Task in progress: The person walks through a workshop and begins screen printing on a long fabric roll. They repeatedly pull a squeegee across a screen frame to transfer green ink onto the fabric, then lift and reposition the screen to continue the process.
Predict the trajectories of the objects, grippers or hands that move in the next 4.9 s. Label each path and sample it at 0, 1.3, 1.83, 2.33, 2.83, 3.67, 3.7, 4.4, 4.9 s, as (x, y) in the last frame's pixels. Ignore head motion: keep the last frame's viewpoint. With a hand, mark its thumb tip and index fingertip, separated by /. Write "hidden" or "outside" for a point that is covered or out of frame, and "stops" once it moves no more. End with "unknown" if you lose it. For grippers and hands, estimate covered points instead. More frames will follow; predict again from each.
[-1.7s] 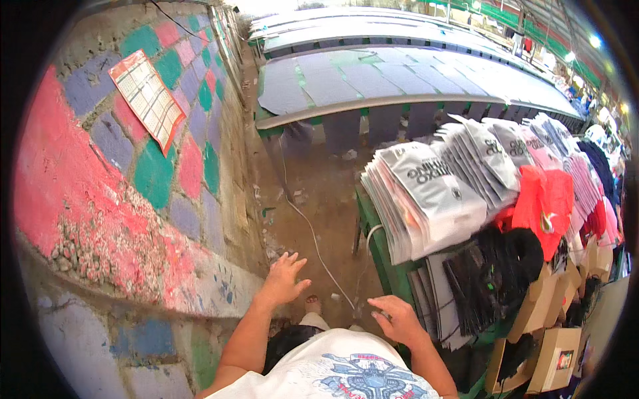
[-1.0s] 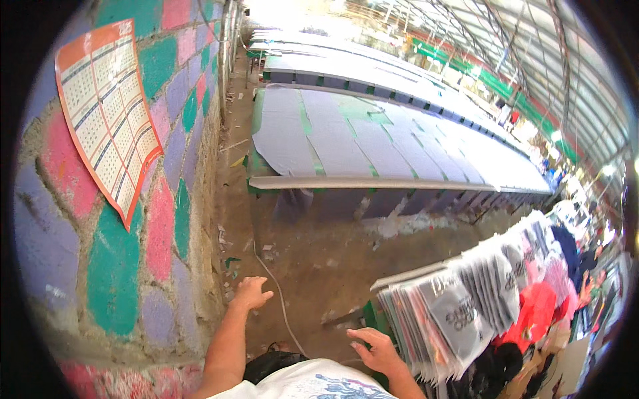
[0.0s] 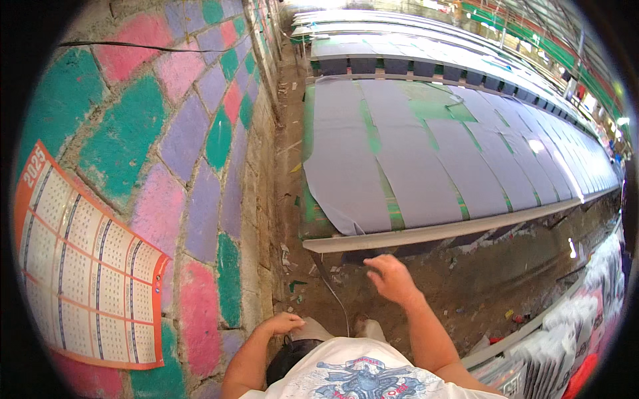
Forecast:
left hand: (302, 324)/(303, 326) (299, 264)/(292, 272) (292, 238)/(292, 243) (311, 123)/(313, 113) (318, 139)/(328, 133) (311, 91)/(316, 87) (310, 89)/(315, 86) (308, 66)/(311, 63) (302, 58)/(305, 55)
right hand: (371, 274)/(367, 262) (394, 274)/(398, 265) (368, 250)/(374, 241) (322, 178)/(332, 163) (330, 154)/(337, 142) (329, 110)/(334, 103) (331, 108)/(335, 102) (321, 79)/(323, 73) (320, 68)/(323, 64)

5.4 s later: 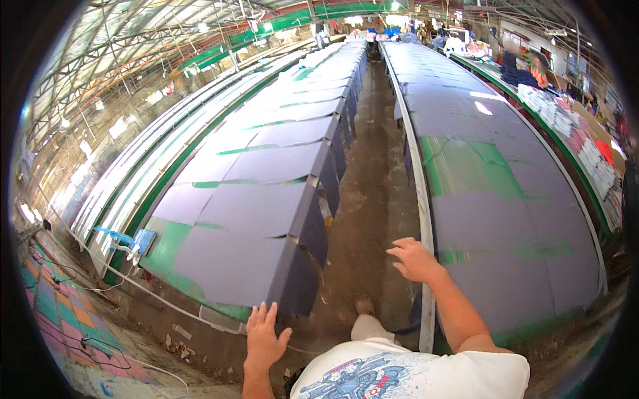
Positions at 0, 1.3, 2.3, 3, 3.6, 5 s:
left hand: (289, 332)/(274, 306) (336, 156)/(326, 143) (347, 101)/(338, 95) (359, 72)/(356, 69) (366, 63)/(365, 59) (367, 51)/(366, 50)
right hand: (396, 265)/(390, 251) (404, 153)/(402, 145) (395, 85)/(393, 80) (400, 76)/(400, 73) (382, 60)/(381, 58) (379, 48)/(377, 47)

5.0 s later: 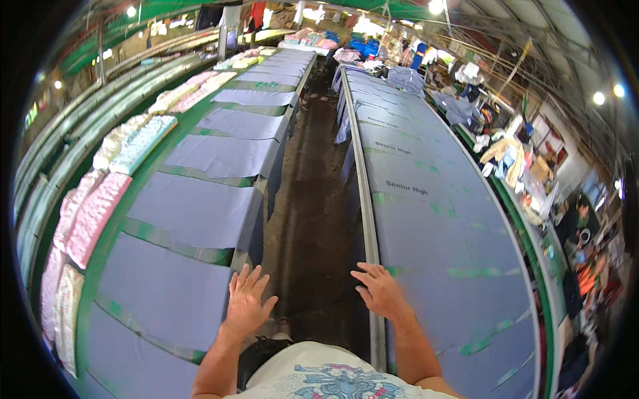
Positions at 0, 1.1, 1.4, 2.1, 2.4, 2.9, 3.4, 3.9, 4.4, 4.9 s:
left hand: (274, 301)/(266, 278) (310, 123)/(309, 118) (316, 101)/(317, 99) (321, 77)/(321, 74) (323, 72)/(322, 70) (318, 80)/(315, 84) (316, 78)/(315, 80) (317, 65)/(315, 65) (314, 60)/(311, 57) (317, 56)/(315, 54)
right hand: (361, 287)/(356, 271) (337, 126)/(334, 121) (346, 105)/(345, 102) (341, 78)/(340, 75) (339, 72)/(338, 69) (335, 69)/(333, 67) (317, 57)/(316, 56) (316, 57)/(314, 56) (318, 58)/(316, 56) (320, 53)/(318, 52)

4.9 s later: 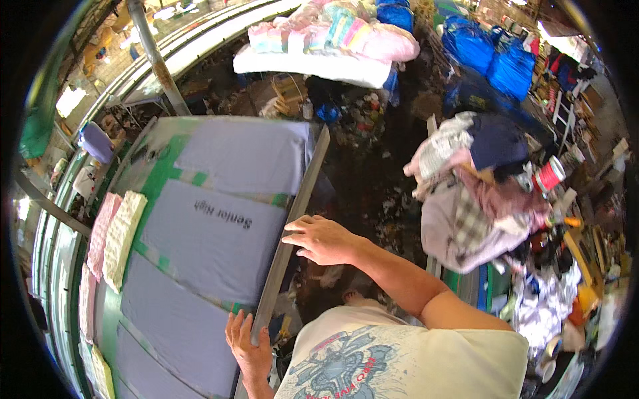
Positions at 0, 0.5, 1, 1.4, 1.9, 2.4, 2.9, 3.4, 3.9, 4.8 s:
left hand: (264, 332)/(251, 317) (299, 209)/(289, 193) (319, 145)/(308, 140) (326, 105)/(315, 104) (301, 92)/(291, 92) (246, 89)/(236, 91) (190, 94)/(183, 97) (158, 104)/(153, 107) (132, 121)/(128, 124) (113, 121)/(110, 121)
right hand: (301, 253)/(287, 240) (305, 140)/(293, 132) (314, 115)/(305, 112) (333, 87)/(325, 87) (314, 72)/(305, 70) (243, 68)/(236, 68) (189, 85)/(184, 87) (136, 111)/(130, 111) (127, 125)/(124, 128) (114, 113)/(111, 113)

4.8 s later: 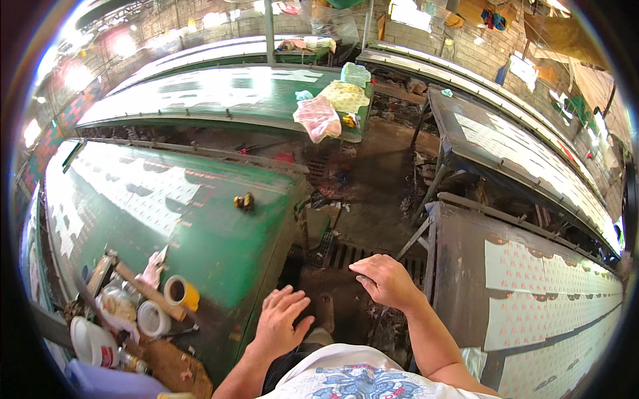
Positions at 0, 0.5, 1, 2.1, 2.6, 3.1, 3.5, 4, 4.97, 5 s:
left hand: (310, 319)/(307, 301) (317, 196)/(309, 177) (304, 187)/(284, 181) (298, 173)/(294, 180) (297, 174)/(294, 178) (260, 172)/(255, 189) (257, 170)/(254, 191) (259, 168)/(254, 187) (187, 146)/(179, 152) (185, 147)/(177, 152)
right hand: (361, 280)/(353, 268) (359, 178)/(352, 169) (331, 144)/(322, 141) (256, 167)/(254, 172) (230, 152)/(227, 154) (204, 159)/(196, 165) (206, 167)/(195, 175) (208, 165)/(200, 174) (170, 145)/(164, 148) (170, 146)/(164, 149)

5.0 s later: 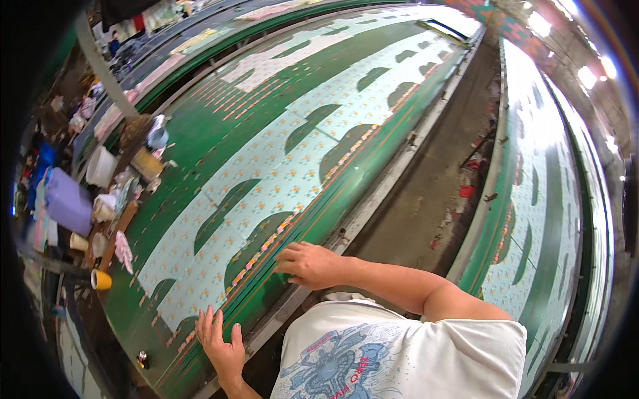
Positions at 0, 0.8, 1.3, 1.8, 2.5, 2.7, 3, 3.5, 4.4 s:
left hand: (236, 330)/(221, 314) (340, 222)/(328, 208) (359, 185)/(348, 172) (399, 126)/(391, 119) (425, 84)/(424, 79) (432, 79)/(431, 75) (447, 73)/(446, 72) (455, 60)/(454, 60) (463, 51)/(463, 49)
right hand: (293, 283)/(278, 271) (367, 187)/(355, 178) (392, 159)/(384, 149) (416, 110)/(410, 101) (440, 87)/(433, 82) (440, 78)/(435, 73) (451, 72)/(446, 68) (459, 65)/(454, 62) (466, 49)/(463, 47)

